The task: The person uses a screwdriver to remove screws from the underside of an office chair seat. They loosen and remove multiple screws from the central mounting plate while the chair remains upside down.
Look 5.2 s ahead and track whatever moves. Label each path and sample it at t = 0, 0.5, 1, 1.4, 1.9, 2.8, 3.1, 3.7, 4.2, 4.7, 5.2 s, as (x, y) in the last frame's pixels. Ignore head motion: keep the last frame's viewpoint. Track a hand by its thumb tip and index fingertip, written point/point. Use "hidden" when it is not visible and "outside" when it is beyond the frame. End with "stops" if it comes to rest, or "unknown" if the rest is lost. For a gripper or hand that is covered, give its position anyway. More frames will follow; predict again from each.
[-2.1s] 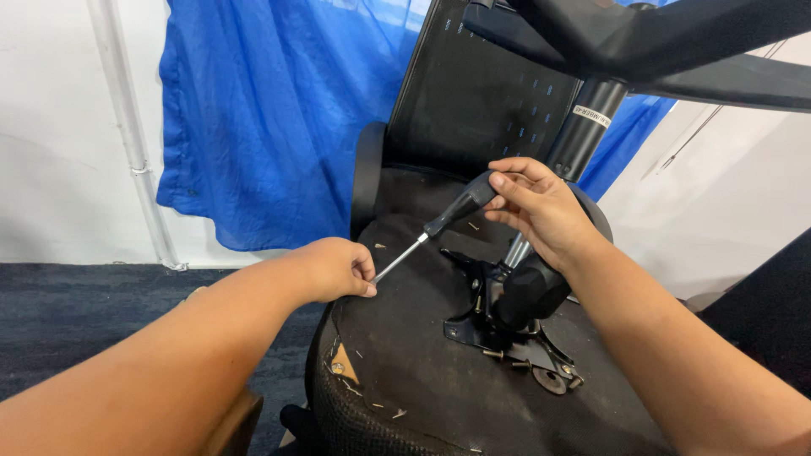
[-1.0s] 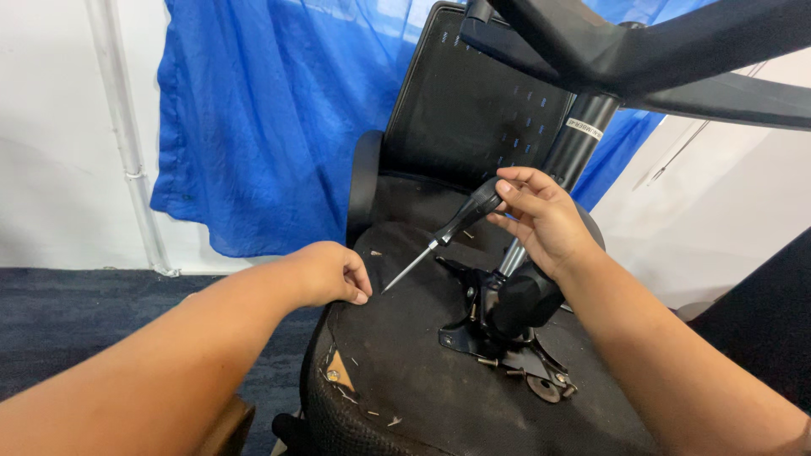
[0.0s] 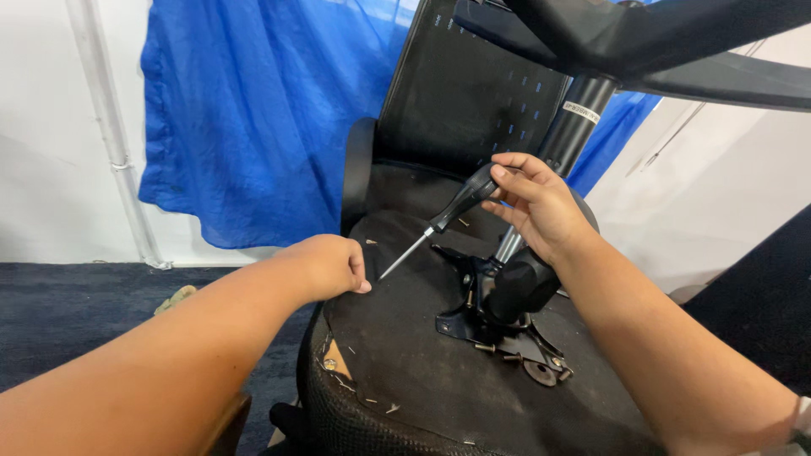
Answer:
left hand: (366, 289)/(350, 284) (364, 293)/(364, 287) (365, 292)/(369, 288) (377, 294)/(351, 282) (370, 293)/(348, 278) (366, 289)/(350, 282) (365, 290)/(350, 278) (365, 294)/(350, 283) (366, 296)/(356, 278) (367, 296)/(344, 281) (368, 299)/(354, 285)

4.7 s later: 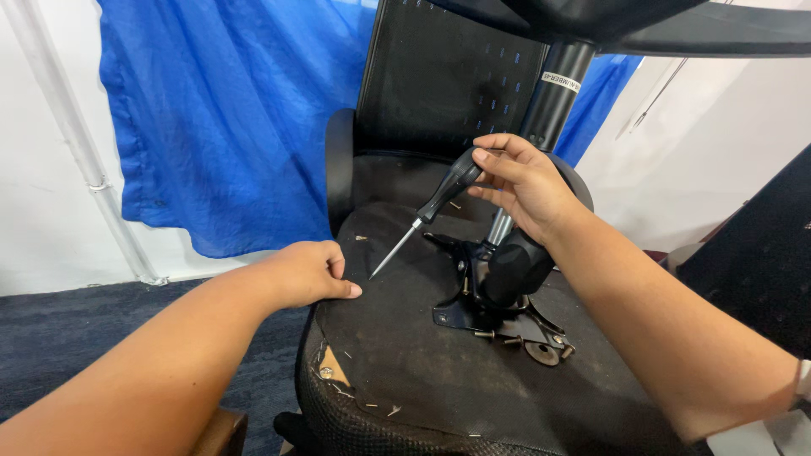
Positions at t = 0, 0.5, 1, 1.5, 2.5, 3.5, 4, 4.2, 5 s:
left hand: (358, 294)/(334, 280) (359, 296)/(344, 284) (357, 294)/(344, 274) (359, 295)/(333, 279) (358, 297)/(341, 278) (360, 286)/(340, 283) (361, 283)/(350, 279) stops

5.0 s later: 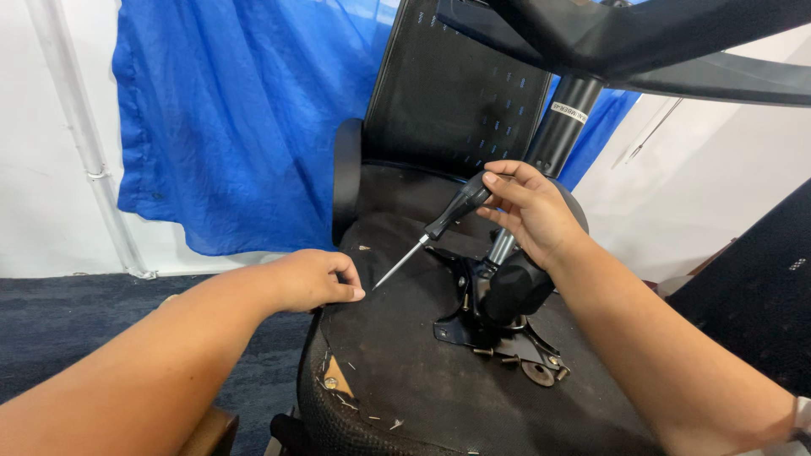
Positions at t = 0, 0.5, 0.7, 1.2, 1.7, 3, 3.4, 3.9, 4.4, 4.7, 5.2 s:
left hand: (360, 296)/(352, 293) (351, 300)/(354, 295) (351, 300)/(357, 293) (361, 305)/(343, 297) (373, 304)/(345, 290) (359, 310)/(353, 303) (373, 301)/(347, 292) (403, 295)/(369, 292) (366, 308)/(362, 287) (383, 304)/(366, 288) (367, 313)/(367, 304)

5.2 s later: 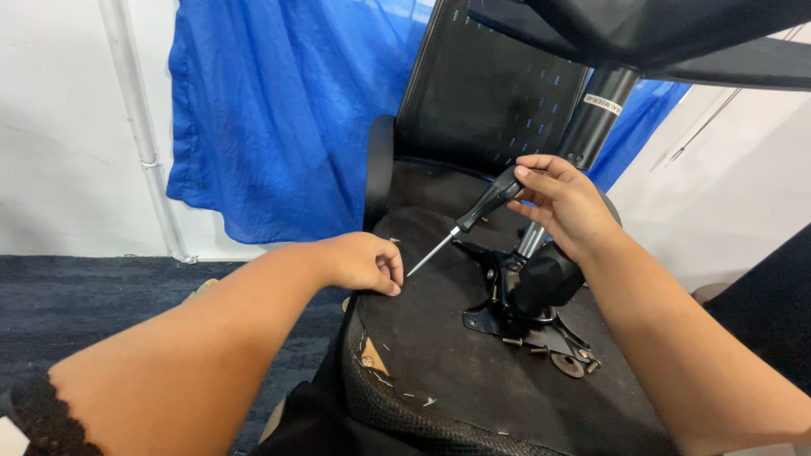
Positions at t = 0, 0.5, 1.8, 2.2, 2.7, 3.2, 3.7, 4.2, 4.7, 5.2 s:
left hand: (393, 295)/(394, 287) (398, 291)/(384, 274) (390, 290)/(382, 280) (395, 288)/(399, 282) (395, 289)/(400, 285) (399, 292)/(405, 283) (392, 290)/(410, 280) (392, 295)/(405, 282) (397, 300)/(400, 275) (393, 292)/(391, 274)

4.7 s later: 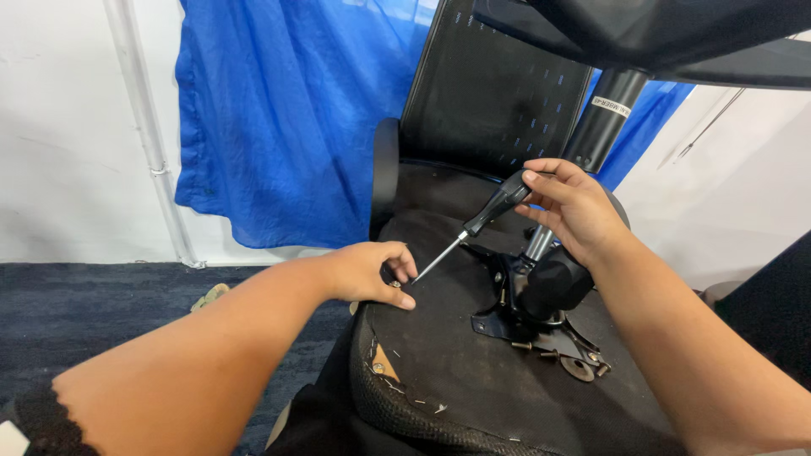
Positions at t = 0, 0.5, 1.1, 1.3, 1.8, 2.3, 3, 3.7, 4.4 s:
left hand: (404, 306)/(407, 280) (400, 297)/(399, 279) (413, 302)/(384, 285) (414, 302)/(406, 278) (404, 303)/(390, 287) (409, 300)/(407, 291) (408, 303)/(392, 287) (409, 302)/(396, 274) (416, 292)/(394, 286)

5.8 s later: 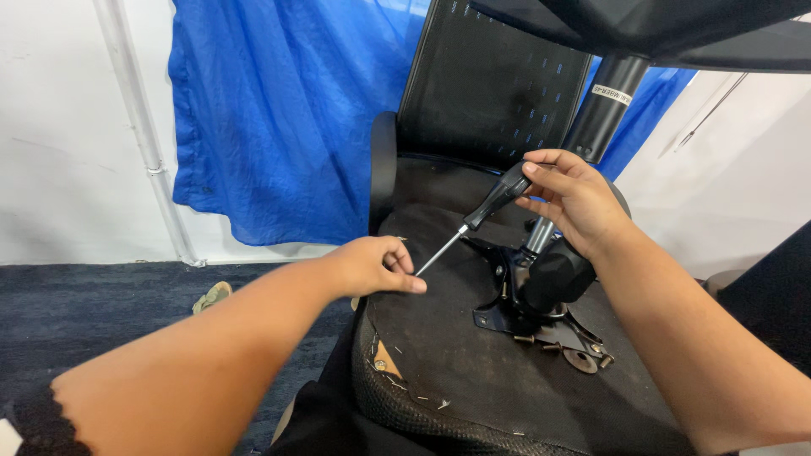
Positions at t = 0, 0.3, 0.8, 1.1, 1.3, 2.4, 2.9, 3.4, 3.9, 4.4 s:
left hand: (418, 291)/(405, 275) (401, 278)/(411, 277) (403, 260)/(415, 275) (401, 282)/(407, 277) (409, 289)/(398, 276) (397, 288)/(405, 275) (403, 298)/(414, 281) (412, 293)/(399, 280) (399, 285)/(414, 278) (409, 291)/(398, 278)

